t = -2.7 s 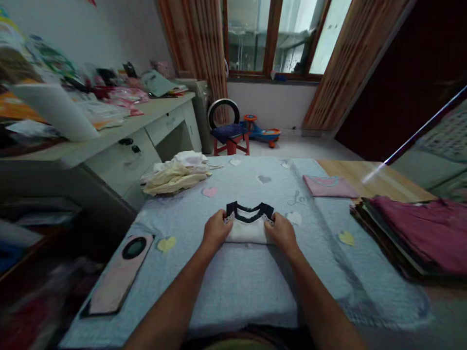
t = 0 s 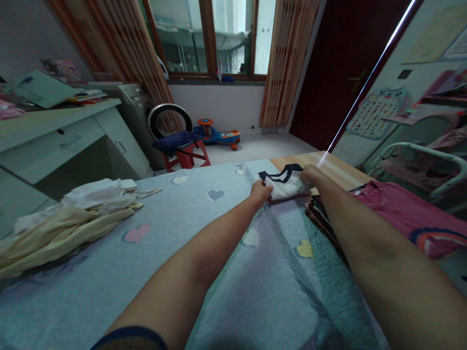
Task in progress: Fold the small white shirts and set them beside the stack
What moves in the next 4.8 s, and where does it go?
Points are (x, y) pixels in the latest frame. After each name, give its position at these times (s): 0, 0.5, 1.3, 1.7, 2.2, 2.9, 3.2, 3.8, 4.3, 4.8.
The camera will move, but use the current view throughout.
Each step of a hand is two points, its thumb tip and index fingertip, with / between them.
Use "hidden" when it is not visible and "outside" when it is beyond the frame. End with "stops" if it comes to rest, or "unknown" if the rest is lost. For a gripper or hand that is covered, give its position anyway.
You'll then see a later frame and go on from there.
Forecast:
left hand: (274, 190)/(273, 186) (272, 192)/(265, 183) (279, 204)/(277, 190) (253, 222)/(251, 205) (204, 246)/(202, 229) (183, 254)/(184, 236) (183, 254)/(183, 237) (185, 255)/(184, 237) (182, 256)/(184, 240) (65, 233)/(48, 215)
right hand: (297, 181)/(301, 179) (298, 177)/(300, 176) (277, 182)/(284, 178) (276, 181)/(282, 176) (268, 185)/(275, 178) (211, 229)/(218, 214) (212, 228)/(219, 214) (209, 229)/(205, 222) stops

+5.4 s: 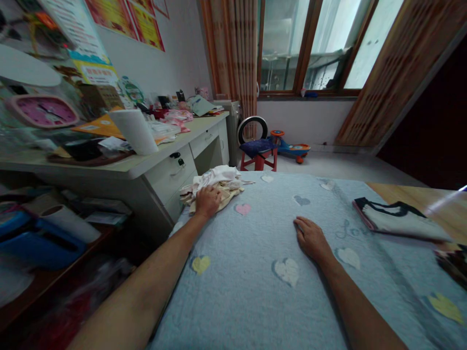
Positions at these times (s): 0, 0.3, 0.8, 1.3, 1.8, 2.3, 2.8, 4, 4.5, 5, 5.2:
white shirt with ruffled sleeves: (223, 175) (223, 175) (232, 185) (264, 215) (276, 231) (268, 231) (272, 232) (278, 270) (274, 269) (280, 257) (281, 259)
left hand: (219, 195)/(219, 194) (214, 185)/(212, 182) (244, 186)/(246, 185) (282, 234)/(286, 235) (277, 270)/(278, 240) (255, 231)/(255, 228) (251, 236)/(246, 226) (255, 238)/(254, 223) (250, 226)/(251, 227) (222, 218)/(218, 214) (232, 223)/(232, 214)
right hand: (298, 230)/(292, 221) (298, 229)/(292, 221) (298, 229)/(292, 221) (284, 238)/(282, 220) (294, 233)/(287, 230) (290, 238)/(287, 232) (306, 233)/(299, 219) (299, 238)/(296, 235) (295, 243)/(289, 240) (313, 223)/(308, 223) (311, 223)/(306, 223)

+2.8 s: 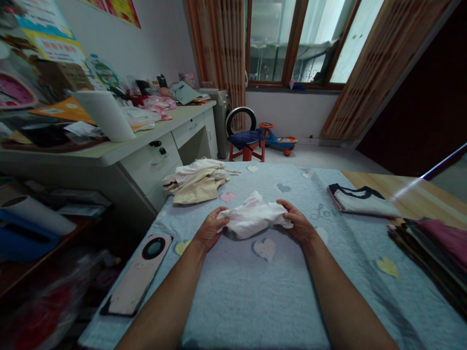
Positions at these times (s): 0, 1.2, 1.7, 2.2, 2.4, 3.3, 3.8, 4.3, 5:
white shirt with ruffled sleeves: (253, 216) (258, 250) (255, 249) (261, 239) (261, 240) (264, 239) (261, 242) stops
left hand: (231, 219)/(228, 211) (238, 222)/(237, 208) (232, 211)/(233, 212) (206, 205)/(202, 201) (215, 208)/(215, 200) (229, 217)/(224, 225) (234, 219)/(232, 210) (216, 205)/(218, 206) (233, 214)/(233, 208)
right hand: (283, 215)/(278, 203) (277, 219)/(274, 218) (274, 226)/(269, 223) (291, 207)/(287, 207) (289, 206)/(285, 207) (299, 206)/(296, 208) (283, 212)/(279, 206) (286, 208)/(285, 208) (283, 211)/(282, 210)

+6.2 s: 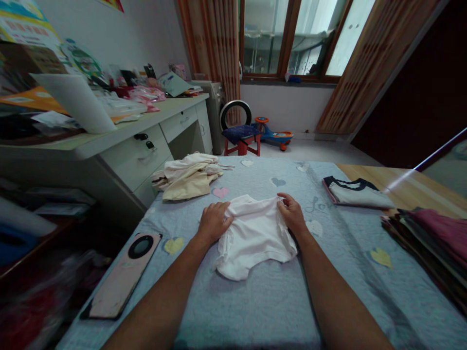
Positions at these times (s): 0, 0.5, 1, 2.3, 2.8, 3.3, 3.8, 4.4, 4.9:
white shirt with ruffled sleeves: (253, 233) (248, 224) (234, 212) (245, 212) (246, 220) (248, 221) (255, 230) (253, 236) (250, 230)
left hand: (231, 217)/(230, 206) (220, 202)/(220, 206) (216, 205)/(210, 189) (227, 205)/(222, 202) (230, 209)/(231, 208) (233, 218)/(234, 207) (242, 229)/(244, 229) (241, 225)/(247, 216) (225, 211)/(227, 211)
right hand: (278, 203)/(276, 196) (278, 200)/(279, 196) (265, 217)/(266, 214) (279, 197)/(280, 195) (266, 209)/(272, 198) (263, 212)/(263, 208) (267, 206)/(264, 195) (258, 216)/(256, 203) (266, 204)/(265, 205)

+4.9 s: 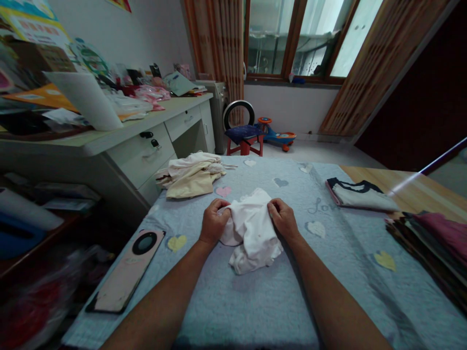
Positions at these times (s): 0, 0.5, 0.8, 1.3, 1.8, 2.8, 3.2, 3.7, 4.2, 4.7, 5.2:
white shirt with ruffled sleeves: (252, 229) (251, 232) (251, 233) (249, 231) (248, 231) (249, 231) (251, 231) (253, 233) (253, 224) (254, 225) (258, 215)
left hand: (228, 209)/(230, 210) (231, 211)/(232, 207) (233, 217)/(237, 206) (226, 209)/(230, 205) (223, 205)/(220, 198) (214, 205)/(213, 194) (236, 205)/(237, 205) (238, 208)/(242, 207) (233, 185)/(234, 185) (230, 186)/(233, 186) (238, 185)/(241, 171)
right hand: (269, 204)/(267, 205) (258, 217)/(259, 212) (261, 213)/(260, 212) (261, 212)/(262, 212) (263, 213)/(265, 213) (269, 216)/(270, 219) (267, 208)/(270, 210) (274, 217)/(269, 206) (282, 201)/(281, 204) (287, 216)/(288, 216) (294, 187)/(298, 185)

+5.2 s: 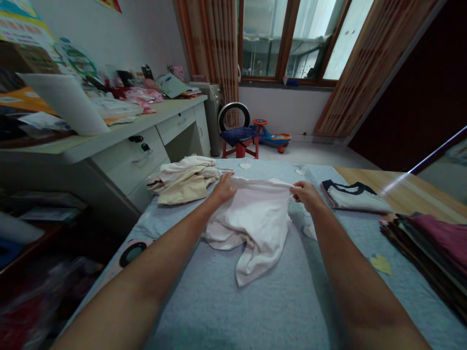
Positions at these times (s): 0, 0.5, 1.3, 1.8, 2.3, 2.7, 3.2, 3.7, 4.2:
white shirt with ruffled sleeves: (253, 220) (252, 216) (248, 213) (247, 217) (251, 219) (250, 227) (250, 227) (251, 232) (253, 238)
left hand: (233, 189)/(236, 175) (238, 218)/(241, 217) (214, 248)/(230, 232) (209, 239)/(220, 235) (208, 249)/(221, 240) (196, 256)/(206, 242) (192, 261)/(203, 241) (189, 265)/(200, 254) (192, 277)/(200, 269)
right hand: (289, 190)/(293, 188) (282, 202)/(283, 194) (258, 270)/(259, 250) (274, 257)/(264, 250) (297, 252)/(285, 245) (303, 269)/(298, 265) (311, 265)/(303, 250) (325, 268)/(314, 257) (330, 270)/(329, 275)

